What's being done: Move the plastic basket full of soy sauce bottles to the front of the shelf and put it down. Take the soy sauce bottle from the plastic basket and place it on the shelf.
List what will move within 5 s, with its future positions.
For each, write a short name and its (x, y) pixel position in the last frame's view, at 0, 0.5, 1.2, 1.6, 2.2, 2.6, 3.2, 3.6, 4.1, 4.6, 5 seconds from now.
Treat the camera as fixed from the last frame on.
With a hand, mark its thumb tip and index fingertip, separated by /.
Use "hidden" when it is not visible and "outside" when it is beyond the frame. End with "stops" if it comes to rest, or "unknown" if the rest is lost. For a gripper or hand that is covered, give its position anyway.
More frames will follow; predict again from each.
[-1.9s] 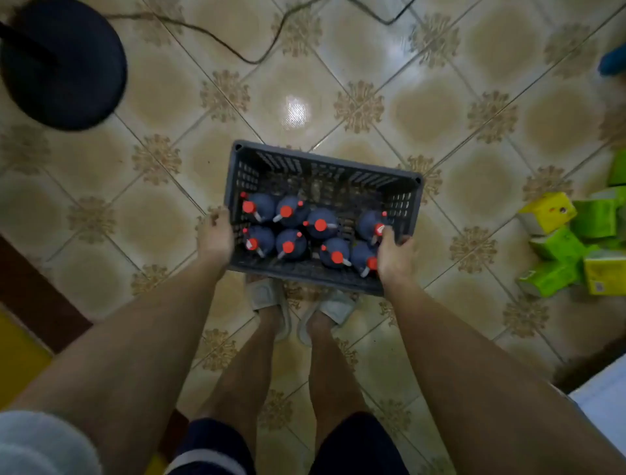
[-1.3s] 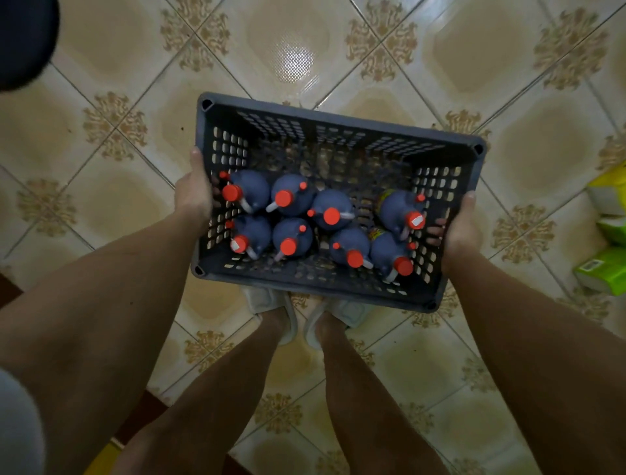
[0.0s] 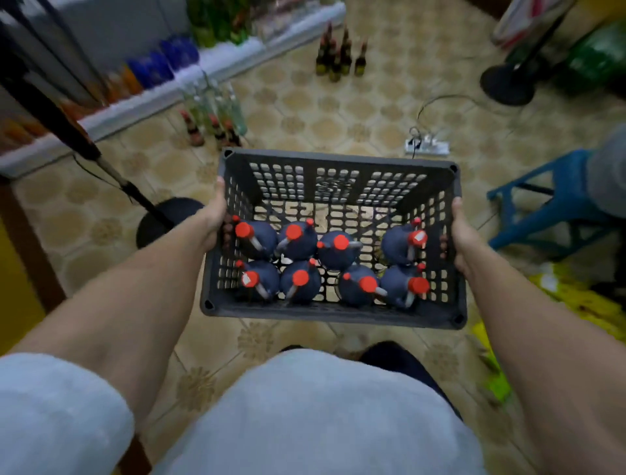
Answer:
dark gray plastic basket: (335, 240) (353, 159) (337, 48) (342, 2) outside outside (269, 35) (267, 53) (264, 44) stops
red-capped soy sauce bottle: (359, 285) (359, 285) (359, 285) (359, 285) (359, 285) (359, 285) (359, 285) (359, 285) (359, 285) (359, 285) (280, 57)
left hand: (224, 170)/(234, 214) (253, 102)/(260, 142) outside/(275, 34) outside outside outside (229, 31)/(241, 40) (228, 54)/(240, 65) (259, 46)/(259, 45) (272, 58)/(273, 63) (275, 52)/(274, 54)
right hand: (454, 193)/(435, 225) (443, 109)/(435, 142) (414, 13)/(409, 42) outside/(393, 10) outside outside (290, 16)/(293, 31) (287, 30)/(291, 46) (286, 36)/(286, 36) (288, 65)/(289, 68) (284, 54)/(286, 59)

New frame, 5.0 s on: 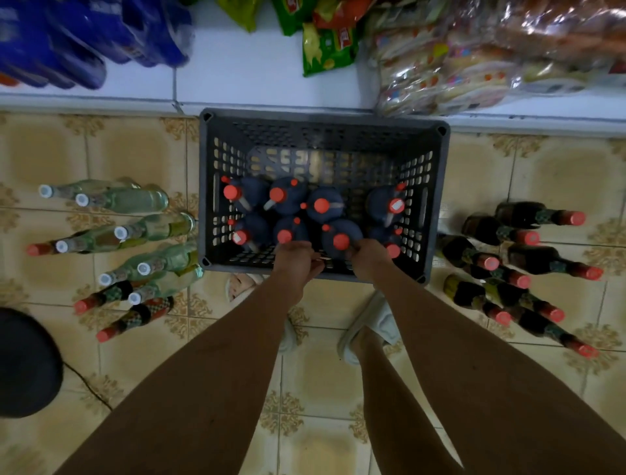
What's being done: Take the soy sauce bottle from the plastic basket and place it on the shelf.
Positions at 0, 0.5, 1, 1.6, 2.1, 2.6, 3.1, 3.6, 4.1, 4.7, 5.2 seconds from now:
red-capped soy sauce bottle: (341, 238) (460, 343) hidden hidden hidden hidden hidden hidden hidden hidden hidden
left hand: (314, 257)/(315, 249) outside/(462, 417) unknown
right hand: (351, 249)/(353, 254) (524, 410)/(497, 471) unknown

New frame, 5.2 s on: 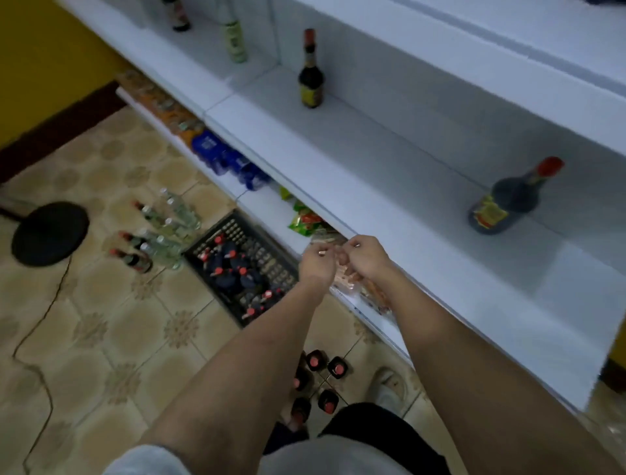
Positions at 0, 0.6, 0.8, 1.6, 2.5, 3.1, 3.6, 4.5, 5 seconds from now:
red-capped soy sauce bottle: (254, 309) (254, 309) (254, 309) (254, 309) (245, 295) (275, 238) (364, 209) (483, 245) (484, 247)
red-capped soy sauce bottle with white sticker: (272, 297) (272, 297) (272, 297) (272, 297) (273, 274) (308, 246) (408, 226) (564, 247) (564, 229)
left hand: (324, 253)/(330, 254) (227, 309)/(230, 306) (229, 311)/(234, 311) (247, 315)/(247, 309) (245, 290)/(236, 296) (269, 227)/(263, 237) (380, 186)/(367, 200) (505, 232)/(497, 243) (502, 236)/(497, 246)
right hand: (342, 249)/(337, 256) (271, 297)/(269, 302) (270, 300)/(269, 303) (258, 293)/(255, 293) (265, 276)/(266, 273) (313, 244)/(305, 247) (433, 221)/(417, 228) (595, 236)/(591, 237) (586, 217)/(586, 215)

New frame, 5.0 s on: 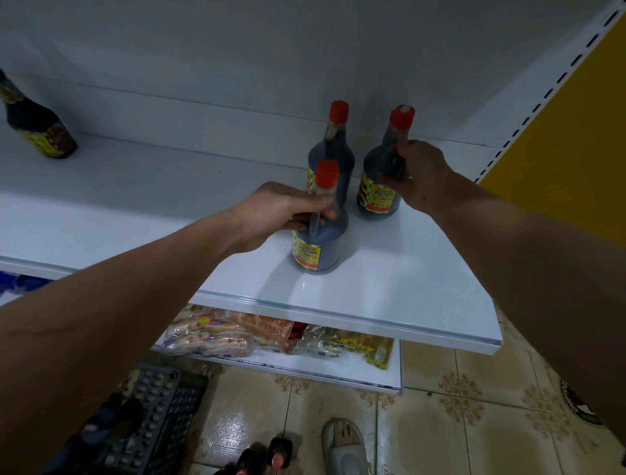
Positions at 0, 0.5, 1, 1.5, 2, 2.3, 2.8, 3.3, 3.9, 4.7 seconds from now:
red-capped soy sauce bottle: (45, 457) (45, 457) (45, 457) (45, 457) (45, 457) (45, 457) (45, 457) (57, 455) (55, 464) outside
red-capped soy sauce bottle: (105, 422) (105, 422) (105, 422) (105, 422) (105, 422) (105, 422) (99, 423) (107, 422) (115, 416) (53, 473)
left hand: (330, 203)/(333, 216) (331, 206)/(322, 210) (307, 190)/(296, 193) (66, 222)/(94, 238) outside outside outside/(17, 468) outside/(30, 464) (53, 462)/(35, 474) outside
right hand: (394, 146)/(393, 145) (399, 150)/(397, 153) (355, 86)/(348, 89) (69, 180)/(69, 178) (3, 363)/(1, 364) (50, 411)/(46, 416) (81, 447)/(86, 429) (89, 445)/(97, 430) (97, 438)/(106, 421) outside

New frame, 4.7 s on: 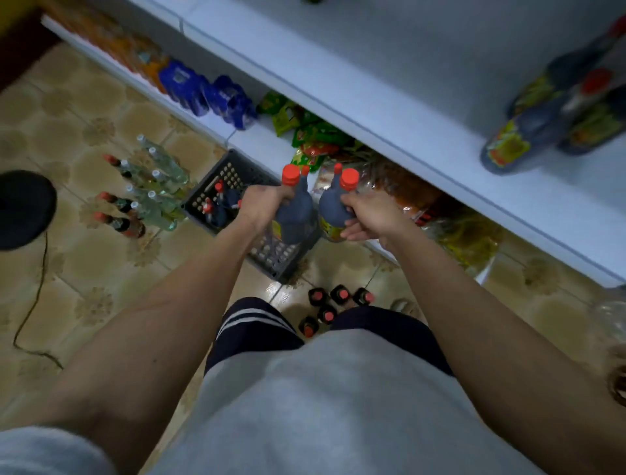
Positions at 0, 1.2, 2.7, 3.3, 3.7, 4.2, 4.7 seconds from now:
red-capped soy sauce bottle: (292, 209) (591, 181) (582, 161) (591, 160) (590, 155) stops
red-capped soy sauce bottle: (337, 208) outside outside outside stops
left hand: (292, 195)/(287, 199) outside outside outside/(618, 146) (613, 112)/(600, 115) (345, 92)/(345, 99) (225, 198)/(230, 195)
right hand: (342, 196)/(345, 209) outside outside outside outside (376, 54)/(368, 71) (257, 173)/(250, 180)

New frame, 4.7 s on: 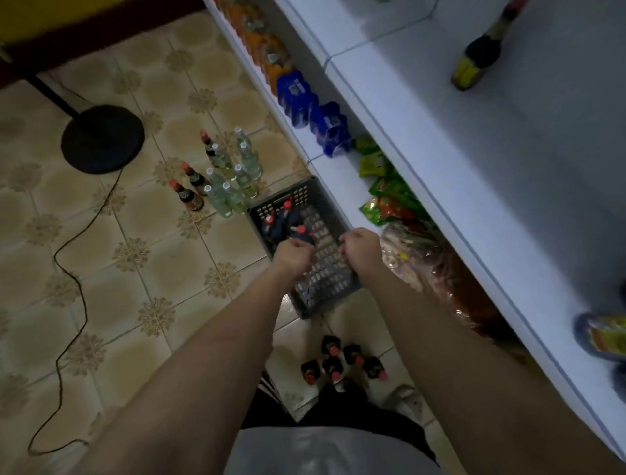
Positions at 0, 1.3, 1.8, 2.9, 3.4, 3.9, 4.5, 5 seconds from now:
red-capped soy sauce bottle: (302, 237) (300, 245) (346, 244) outside outside outside outside outside
left hand: (306, 255)/(312, 255) (302, 240)/(294, 241) (349, 235)/(338, 243) outside outside outside (622, 433)/(577, 398) (240, 331)/(240, 299)
right hand: (345, 242)/(337, 248) (311, 255)/(310, 255) (339, 267)/(365, 248) outside outside outside (592, 455)/(568, 451) (268, 349)/(291, 339)

